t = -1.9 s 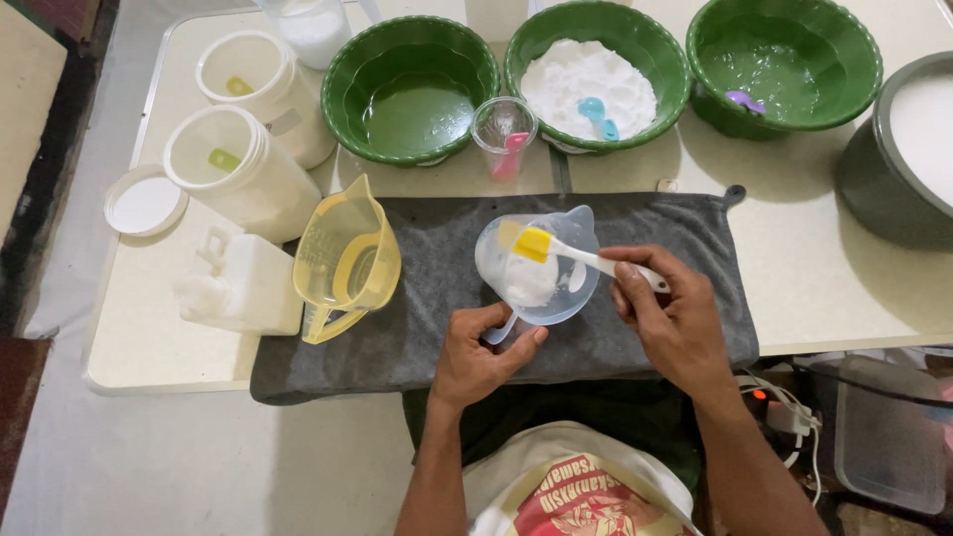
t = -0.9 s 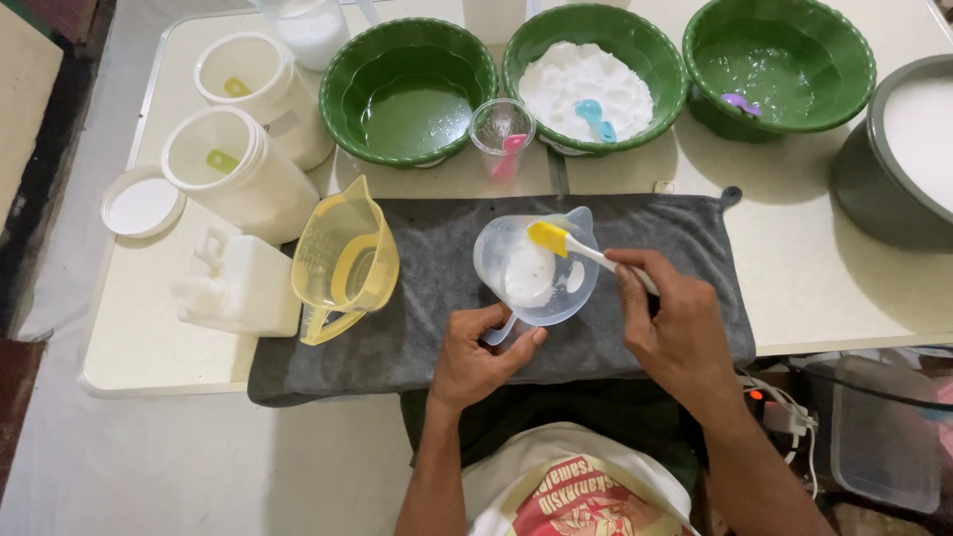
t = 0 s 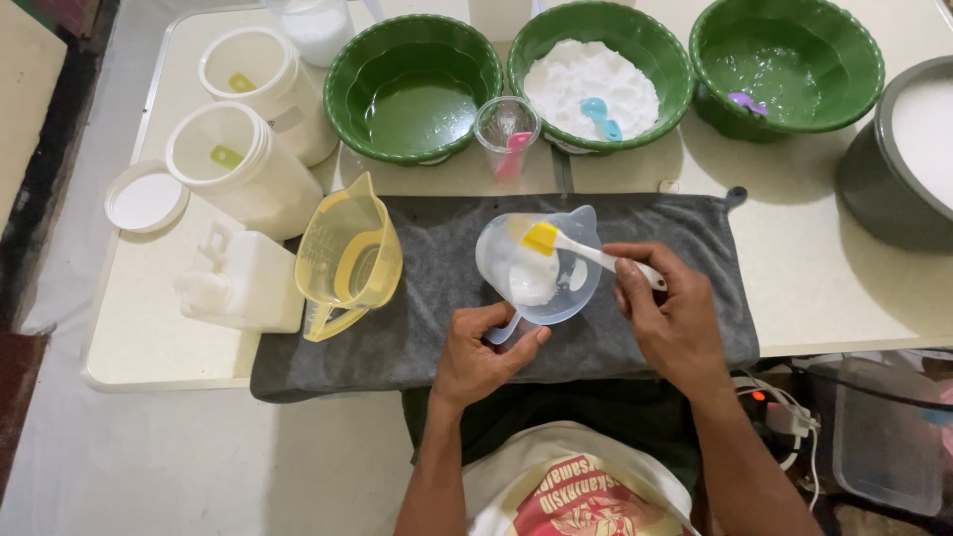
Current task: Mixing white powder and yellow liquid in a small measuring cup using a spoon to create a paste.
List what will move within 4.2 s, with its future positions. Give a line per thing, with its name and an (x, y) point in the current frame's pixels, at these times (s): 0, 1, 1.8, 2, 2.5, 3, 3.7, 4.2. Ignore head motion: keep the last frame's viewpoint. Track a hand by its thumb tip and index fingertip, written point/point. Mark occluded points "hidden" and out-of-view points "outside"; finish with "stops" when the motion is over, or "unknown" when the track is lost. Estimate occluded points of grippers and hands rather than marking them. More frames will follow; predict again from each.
yellow spatula with white handle: (590, 255) (586, 266) (581, 265) (571, 281) (586, 256) (576, 255) (567, 269) (577, 261)
left hand: (545, 329)/(518, 349) (549, 329)/(519, 350) (534, 315)/(519, 325) (529, 312)/(520, 321) (537, 315)/(526, 322) (531, 312)/(529, 310) (534, 310)/(518, 324) (541, 316)/(527, 325)
right hand: (623, 260)/(600, 251) (620, 277)/(604, 274) (612, 277)/(597, 273) (597, 280)/(576, 278) (616, 268)/(603, 262) (613, 258)/(591, 247) (596, 262)/(572, 260) (605, 273)/(596, 270)

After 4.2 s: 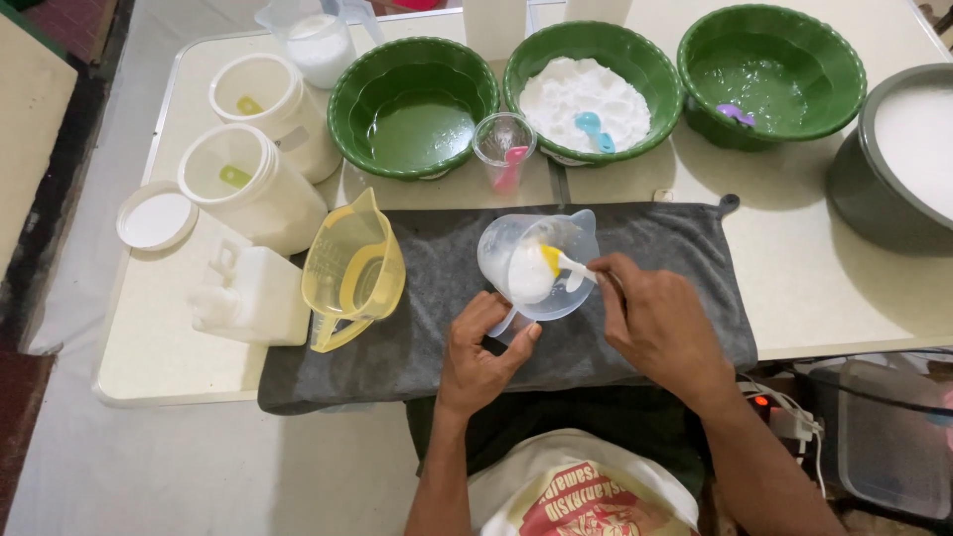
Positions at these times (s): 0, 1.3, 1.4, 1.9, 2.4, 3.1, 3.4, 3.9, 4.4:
translucent measuring cup with white paste: (539, 265) (541, 266) (541, 266) (538, 264) (540, 267) (540, 265) (536, 262) (547, 243) (538, 241)
yellow spatula with white handle: (575, 268) (583, 254) (587, 247) (569, 279) (565, 281) (570, 278) (566, 275) (572, 264) (561, 259)
left hand: (541, 321)/(528, 331) (541, 322)/(527, 334) (538, 321)/(526, 333) (539, 322)/(524, 332) (539, 323)/(524, 333) (539, 322)/(524, 332) (533, 318)/(526, 325) (541, 302)/(548, 314) (571, 324)/(567, 313)
right hand: (602, 278)/(594, 276) (619, 257)/(591, 251) (628, 256)/(602, 248) (600, 273)/(572, 271) (593, 284)/(581, 286) (601, 280)/(586, 278) (599, 274)/(571, 268) (593, 273)/(572, 269) (578, 270)/(568, 260)

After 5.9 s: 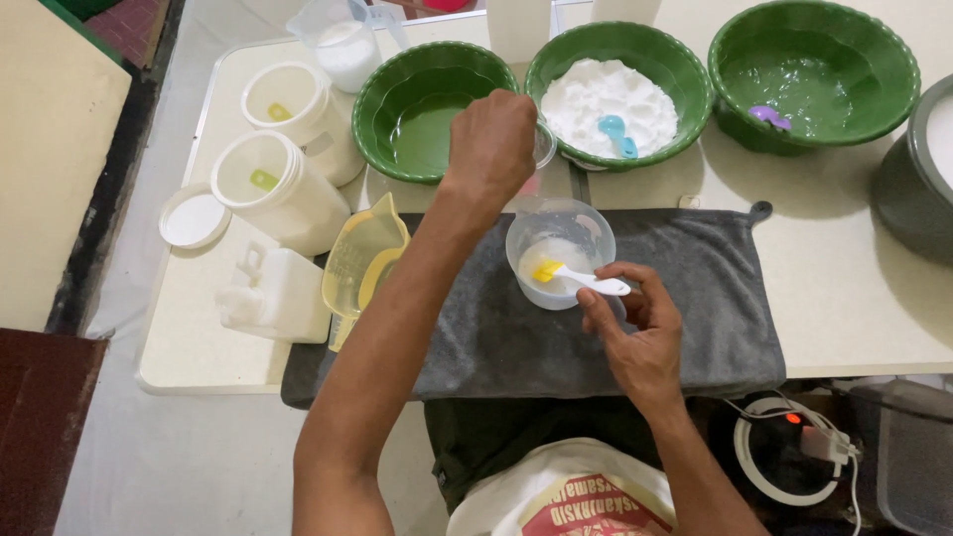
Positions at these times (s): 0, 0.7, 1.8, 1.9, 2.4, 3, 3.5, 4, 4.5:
translucent measuring cup with white paste: (560, 253) (547, 240) (493, 215) (494, 215) (492, 215) (490, 215) (490, 215) (489, 213) (479, 213)
yellow spatula with white handle: (581, 278) (573, 254) (518, 227) (519, 225) (517, 231) (515, 231) (514, 231) (512, 230) (502, 229)
pink measuring spoon: hidden (494, 104) (424, 90) (423, 90) (424, 98) (444, 109) (443, 82) (430, 63) (426, 76)
left hand: (501, 142)/(515, 148) (458, 75)/(461, 88) (411, 70)/(402, 70) (407, 72)/(401, 74) (405, 75)/(400, 77) (408, 95)/(410, 94) (395, 74)/(406, 74) (379, 54)/(390, 59) (371, 61)/(387, 65)
right hand: (582, 296)/(596, 277) (579, 256)/(592, 246) (529, 234)/(536, 221) (531, 234)/(536, 221) (527, 241)/(533, 225) (524, 242)/(533, 227) (524, 243)/(532, 226) (522, 242)/(530, 226) (509, 240)/(519, 225)

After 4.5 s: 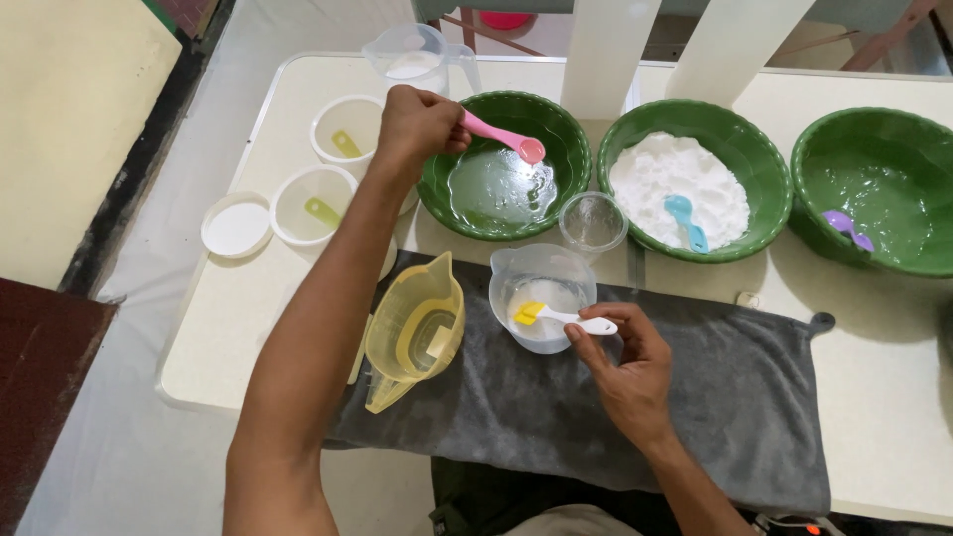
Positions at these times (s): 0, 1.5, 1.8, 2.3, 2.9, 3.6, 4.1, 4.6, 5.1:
translucent measuring cup with white paste: (543, 296) (540, 296) (545, 291) (536, 265) (526, 265) (522, 266) (550, 290) (590, 315) (610, 375)
yellow spatula with white handle: (566, 319) (562, 321) (567, 317) (561, 280) (554, 266) (549, 262) (572, 307) (624, 351) (644, 402)
pink measuring spoon: (503, 136) (503, 141) (504, 123) (475, 110) (474, 124) (479, 133) (528, 253) (588, 327) (612, 403)
left hand: (453, 117)/(468, 122) (456, 129)/(465, 134) (453, 111)/(462, 118) (415, 99)/(430, 103) (417, 105)/(432, 114) (422, 108)/(437, 117) (515, 229)/(522, 214) (577, 350)/(594, 341) (597, 445)/(611, 422)
right hand: (571, 332)/(584, 317) (566, 335)/(582, 318) (576, 330)/(590, 317) (569, 286)/(580, 275) (569, 258)/(573, 257) (566, 255)/(567, 252) (577, 320)/(591, 297) (620, 365)/(630, 343) (652, 427)/(658, 410)

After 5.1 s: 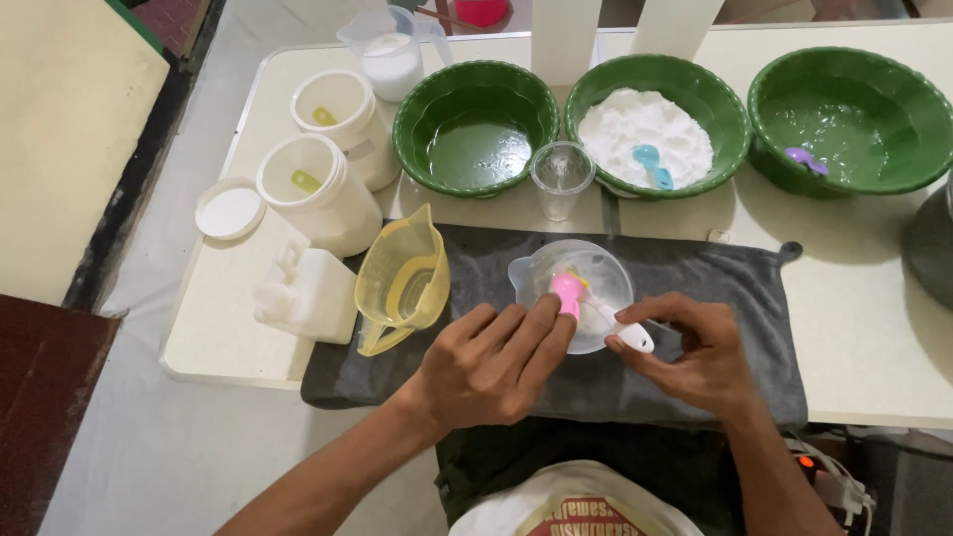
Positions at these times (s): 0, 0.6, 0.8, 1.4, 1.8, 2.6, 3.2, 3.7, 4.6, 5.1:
translucent measuring cup with white paste: (576, 293) (593, 303) (593, 303) (598, 308) (595, 311) (597, 301) stops
yellow spatula with white handle: (609, 314) (618, 322) stops
pink measuring spoon: (566, 293) (571, 313) (573, 314) (595, 325) (585, 322) (576, 309) (577, 304) (597, 322) (574, 311) (591, 320)
left hand: (554, 329)/(569, 313) (571, 343)/(563, 330) (575, 342)/(568, 331) (586, 356)/(579, 344) (580, 344)/(569, 339) (563, 323)/(552, 333) (562, 324)/(555, 323) (585, 355)/(573, 346) (559, 334)/(555, 330) (571, 356)/(569, 342)
right hand: (618, 337)/(621, 318) (621, 357)/(633, 328) (621, 360)/(635, 328) (623, 362)/(637, 335) (624, 362)/(635, 336) (622, 357)/(636, 330) (621, 350)/(637, 325) (616, 352)/(630, 329) stops

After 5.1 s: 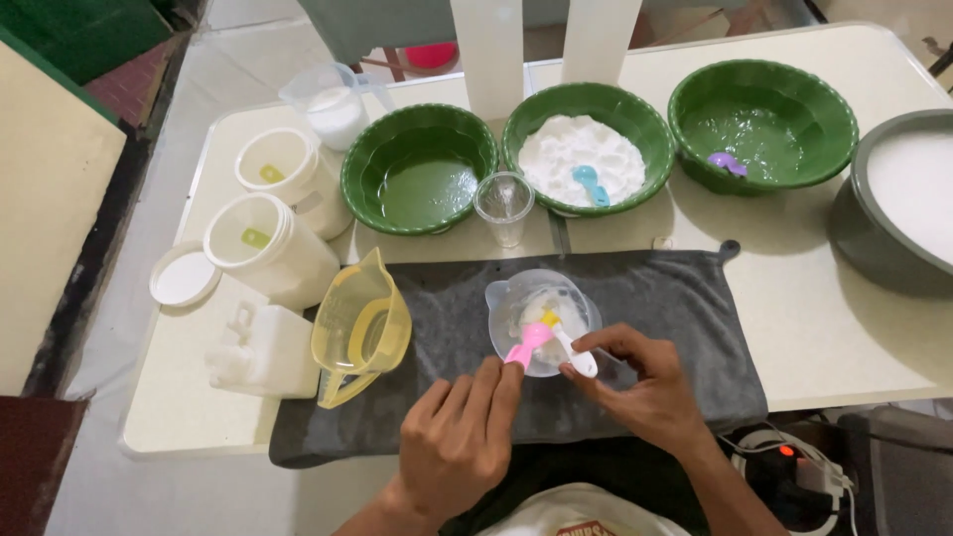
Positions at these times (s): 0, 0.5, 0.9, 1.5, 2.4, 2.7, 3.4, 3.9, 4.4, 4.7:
translucent measuring cup with white paste: (543, 320) (546, 323) (547, 319) (554, 308) (559, 310) (558, 311) (557, 302) (552, 298) (554, 320) (547, 324)
yellow spatula with white handle: (567, 342) (567, 344) (569, 343) (576, 333) (578, 334) (577, 333) (598, 334) (582, 326) (535, 335) (523, 323)
pink measuring spoon: (529, 344) (518, 336) (522, 337) (449, 227) hidden hidden (424, 223) stops
left hand: (515, 382)/(513, 367) (506, 358)/(505, 356) (505, 354)/(504, 352) (413, 230)/(409, 237) (429, 228)/(432, 223) (432, 247)/(430, 230) (618, 349)/(592, 305) (594, 330)/(599, 318) (556, 313)/(561, 308) (526, 319)/(528, 321)
right hand: (565, 373)/(574, 349) (565, 377)/(573, 349) (567, 376)/(576, 348) (579, 357)/(591, 336) (587, 357)/(599, 334) (585, 356)/(598, 335) (589, 352)/(596, 329) (585, 328)/(586, 310) (577, 369)/(600, 296) (581, 370)/(587, 298)

